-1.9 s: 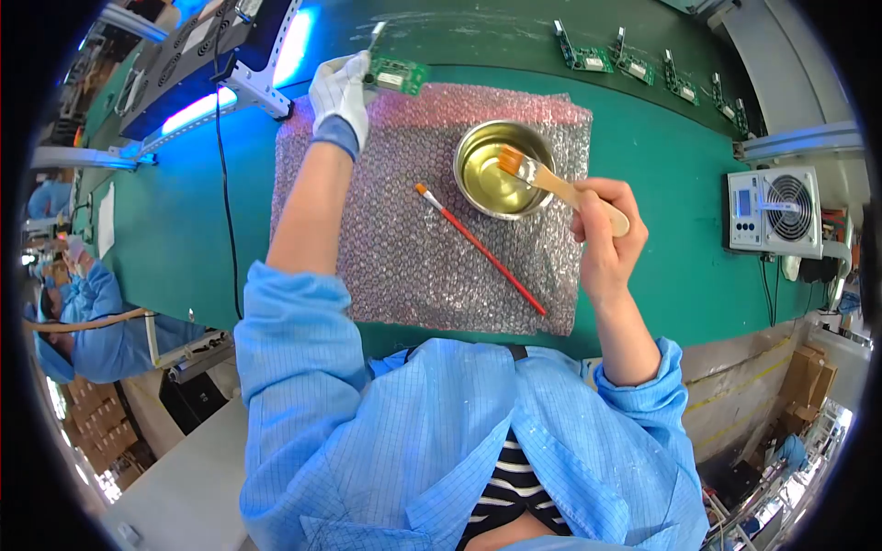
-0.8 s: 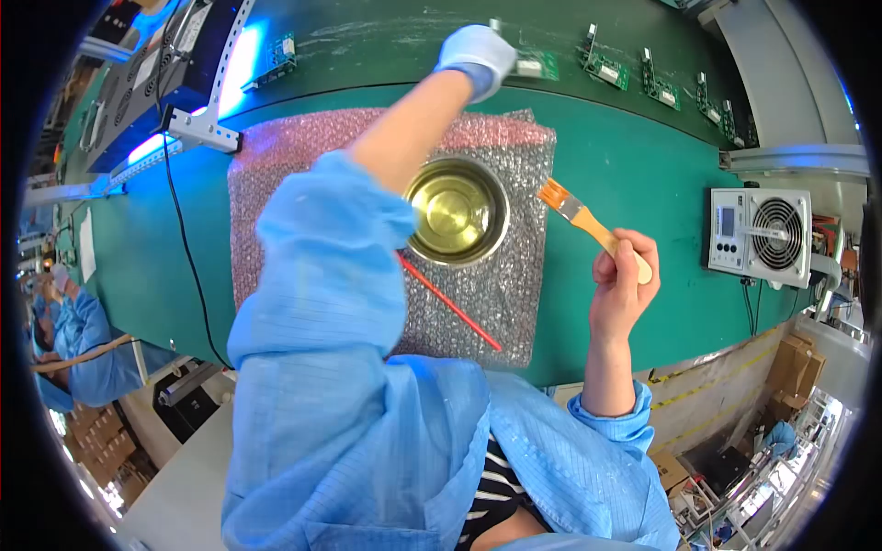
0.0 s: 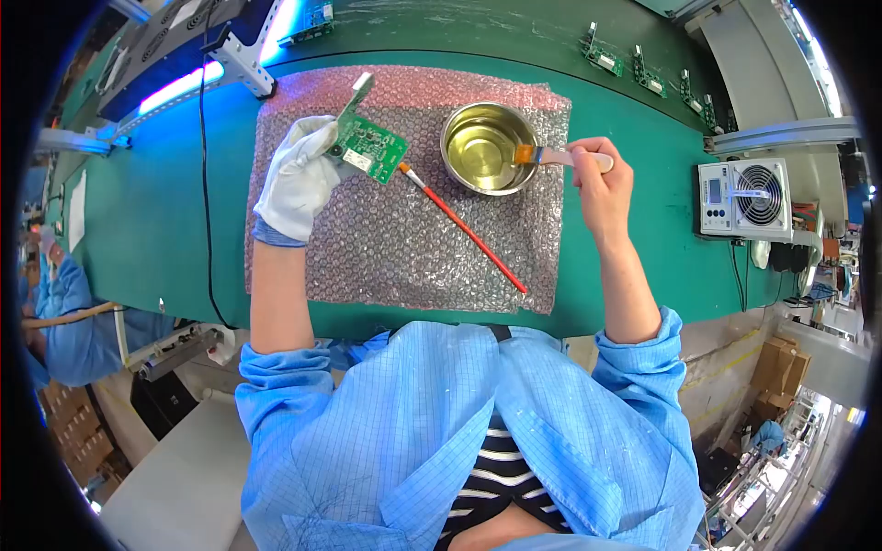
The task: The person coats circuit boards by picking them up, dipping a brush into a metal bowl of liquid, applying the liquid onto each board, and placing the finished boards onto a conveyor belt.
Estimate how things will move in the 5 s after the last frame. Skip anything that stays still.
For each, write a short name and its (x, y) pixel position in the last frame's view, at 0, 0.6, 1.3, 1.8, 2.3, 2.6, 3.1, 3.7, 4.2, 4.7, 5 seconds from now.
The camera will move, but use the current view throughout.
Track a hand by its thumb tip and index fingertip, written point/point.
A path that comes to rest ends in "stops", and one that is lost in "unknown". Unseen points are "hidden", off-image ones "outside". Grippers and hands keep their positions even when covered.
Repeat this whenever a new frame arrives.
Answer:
wide wooden-handled brush: (562, 157) (558, 157) (522, 162) (528, 200) (493, 194) (515, 174) (526, 180) (536, 166) (503, 190) (623, 180) (625, 202)
green circuit board: (371, 147) (439, 172) (455, 187) (444, 157) (443, 160) (457, 165) (450, 159) (440, 124) (433, 119) (392, 53) (363, 8)
left hand: (321, 128)/(331, 121) (416, 126)/(425, 122) (444, 139)/(446, 131) (418, 117)/(421, 108) (432, 125)/(428, 111) (445, 123)/(441, 111) (438, 131)/(436, 113) (409, 111)/(407, 95) (415, 124)/(400, 99) (359, 30)/(357, 38) (322, 46)/(322, 47)
right hand: (577, 147)/(571, 152) (590, 159)/(579, 151) (540, 163)/(531, 156) (549, 192)/(538, 185) (508, 196)/(502, 187) (530, 189)/(523, 173) (552, 181)/(540, 173) (550, 175)/(541, 168) (522, 184)/(513, 181) (650, 200)/(642, 192) (649, 223)/(641, 213)

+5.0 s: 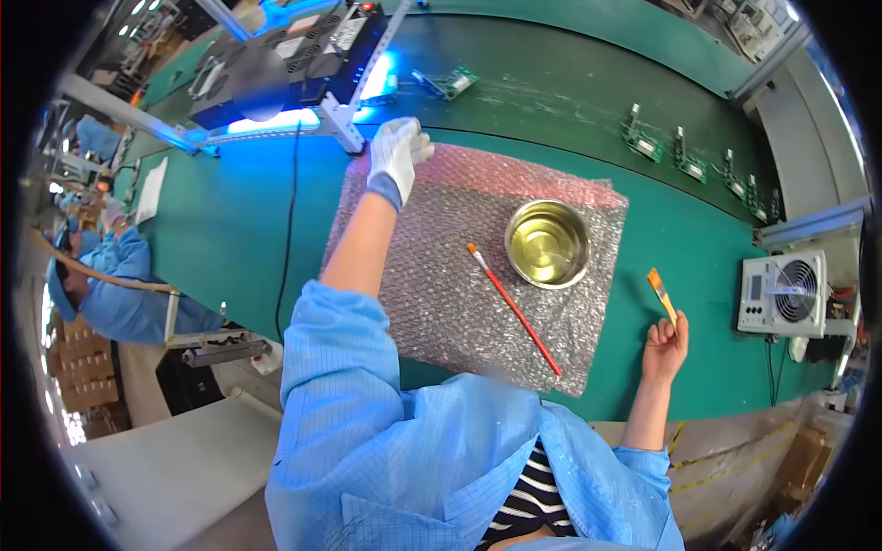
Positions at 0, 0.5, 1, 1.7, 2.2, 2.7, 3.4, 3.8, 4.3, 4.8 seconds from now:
wide wooden-handled brush: (666, 300) (663, 283) (662, 257) stops
left hand: (411, 123)/(411, 122) (291, 243)/(283, 240) stops
right hand: (684, 321)/(679, 312) (680, 309)/(673, 296) (666, 281)/(660, 272) (671, 285)/(663, 271) (669, 285)/(662, 269) (670, 289)/(663, 279) stops

